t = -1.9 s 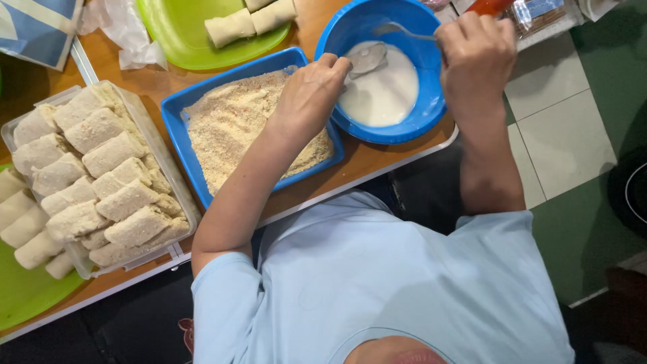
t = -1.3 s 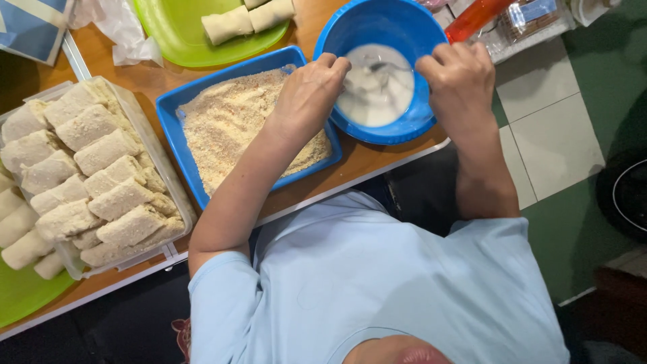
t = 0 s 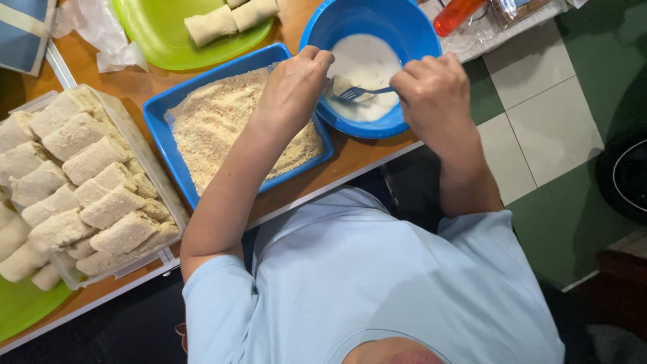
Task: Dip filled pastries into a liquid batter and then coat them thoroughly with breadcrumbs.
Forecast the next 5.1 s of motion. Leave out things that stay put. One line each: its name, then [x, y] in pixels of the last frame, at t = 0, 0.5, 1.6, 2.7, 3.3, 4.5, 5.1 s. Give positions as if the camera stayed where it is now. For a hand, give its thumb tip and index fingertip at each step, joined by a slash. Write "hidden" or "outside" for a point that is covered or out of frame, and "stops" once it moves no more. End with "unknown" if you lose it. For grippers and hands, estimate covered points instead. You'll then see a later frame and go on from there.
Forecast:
metal fork: [379, 91] [412, 47] [411, 55] [395, 69] [393, 35] [384, 51] [410, 70]
filled pastry roll: [344, 89] [367, 64] [342, 72] [343, 72] [340, 71] [350, 84] [356, 89]
right hand: [403, 84]/[401, 90] [447, 50]/[438, 54] [445, 59]/[440, 58] [420, 57]/[418, 64] [422, 32]/[424, 35] [422, 44]/[417, 50] [439, 56]/[436, 59]

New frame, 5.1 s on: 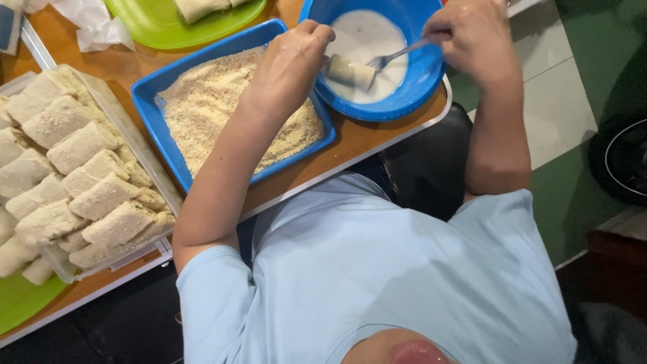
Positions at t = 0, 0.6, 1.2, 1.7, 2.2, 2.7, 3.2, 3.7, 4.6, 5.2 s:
metal fork: [405, 51] [388, 52] [377, 57] [379, 63] [382, 62] [383, 56] hidden hidden hidden [375, 67]
filled pastry roll: [350, 72] [337, 56] [332, 65] [336, 75] [336, 81] [349, 83] [365, 46] [367, 39] stops
left hand: [320, 54]/[329, 35] [323, 56]/[324, 36] [309, 46]/[320, 32] [330, 85]/[331, 54] [336, 81]/[339, 68] [344, 77]/[349, 69] [368, 51]/[363, 26] [373, 47]/[362, 32] [367, 56]/[362, 34] [367, 43]/[366, 23]
right hand: [436, 35]/[432, 38] [406, 48]/[405, 49] [395, 51]/[393, 55] [399, 55]/[398, 58] [397, 57]/[395, 54] [392, 54]/[392, 52] [366, 80]/[373, 25] [368, 70]/[369, 20] [364, 68]/[369, 36] [376, 61]/[371, 33]

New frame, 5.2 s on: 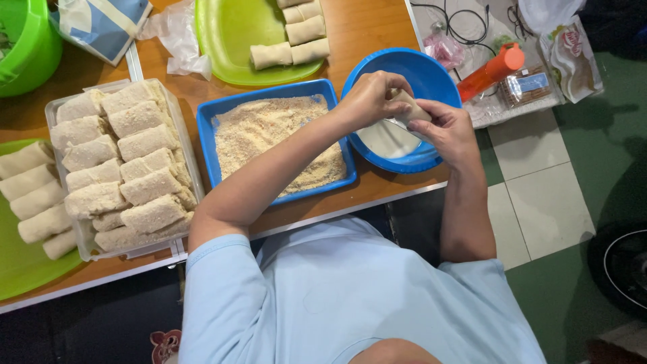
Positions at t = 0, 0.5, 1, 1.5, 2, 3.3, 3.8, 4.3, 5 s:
filled pastry roll: [410, 108] [413, 108] [413, 104] [277, 148] [261, 147] [262, 144] [269, 145] stops
left hand: [407, 109]/[409, 95] [409, 105]/[410, 92] [406, 105]/[402, 91] [272, 157]/[267, 137] [253, 161]/[237, 138] [262, 182]/[242, 137] [262, 186]/[235, 141] [247, 157]/[243, 148] [266, 173]/[237, 133]
right hand: [411, 124]/[410, 103] [412, 127]/[414, 105] [414, 122]/[421, 95] [290, 159]/[285, 139] [289, 166]/[286, 129] [287, 167]/[275, 135] [303, 168]/[300, 145] [285, 156]/[279, 146] [277, 159]/[263, 131]

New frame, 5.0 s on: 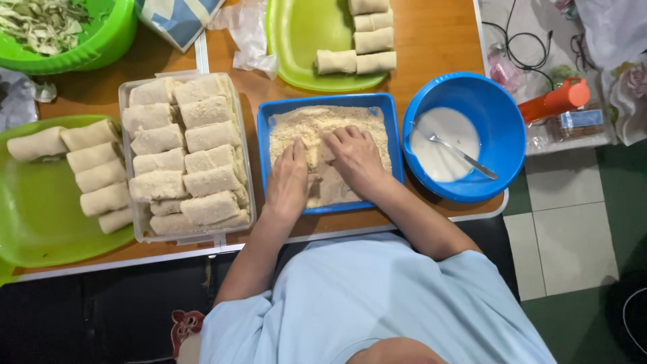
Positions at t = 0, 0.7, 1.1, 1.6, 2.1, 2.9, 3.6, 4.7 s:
filled pastry roll: [321, 153] [335, 150] [327, 144] [332, 148] [334, 146] [330, 153] hidden hidden
left hand: [317, 177]/[296, 135] [303, 186]/[303, 160] [307, 155]/[314, 133] [319, 178]/[327, 141] [323, 186]/[312, 138] [310, 156]/[317, 146] [323, 172]/[331, 142] [323, 172]/[331, 143]
right hand: [331, 164]/[322, 136] [336, 192]/[326, 173] [339, 158]/[326, 145] [338, 183]/[335, 142] [341, 182]/[357, 133] [357, 159]/[346, 146] [342, 178]/[340, 140] [338, 181]/[338, 142]

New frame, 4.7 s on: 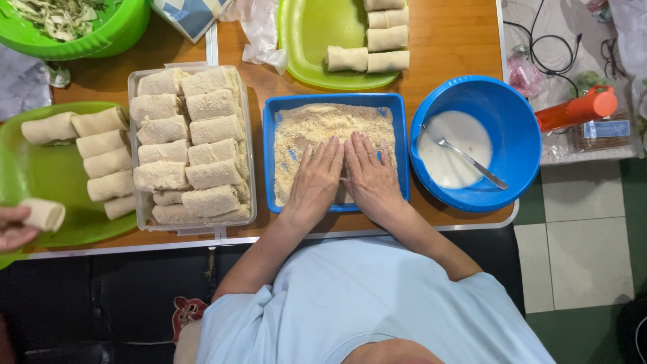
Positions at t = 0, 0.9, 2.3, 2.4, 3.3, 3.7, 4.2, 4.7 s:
left hand: [332, 171]/[340, 143] [333, 172]/[342, 143] [334, 172]/[342, 143] [333, 171]/[341, 143] [334, 172]/[342, 143] [333, 172]/[342, 143] [334, 173]/[342, 144] [333, 182]/[309, 135]
right hand: [346, 180]/[348, 142] [347, 182]/[349, 142] [348, 183]/[349, 142] [348, 184]/[349, 142] [348, 183]/[349, 142] [348, 183]/[349, 142] [348, 184]/[349, 143] [357, 186]/[372, 137]

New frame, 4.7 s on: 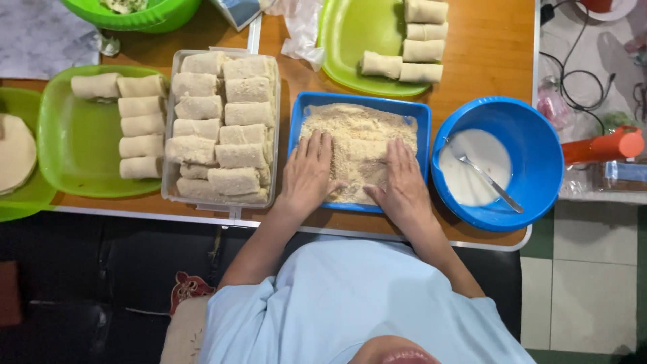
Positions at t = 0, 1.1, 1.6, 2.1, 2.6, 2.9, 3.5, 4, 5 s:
left hand: [345, 181]/[327, 131] [329, 170]/[331, 154] [329, 162]/[335, 150] [347, 155]/[356, 143] [346, 160]/[356, 134] [332, 186]/[335, 139] [343, 158]/[343, 149] [354, 162]/[364, 134] [333, 172]/[336, 146]
right hand: [368, 188]/[390, 141] [361, 192]/[358, 172] [363, 169]/[359, 161] [373, 161]/[368, 138] [362, 172]/[367, 140] [355, 189]/[351, 161] [363, 163]/[354, 154] [376, 163]/[375, 134] [380, 177]/[376, 170]

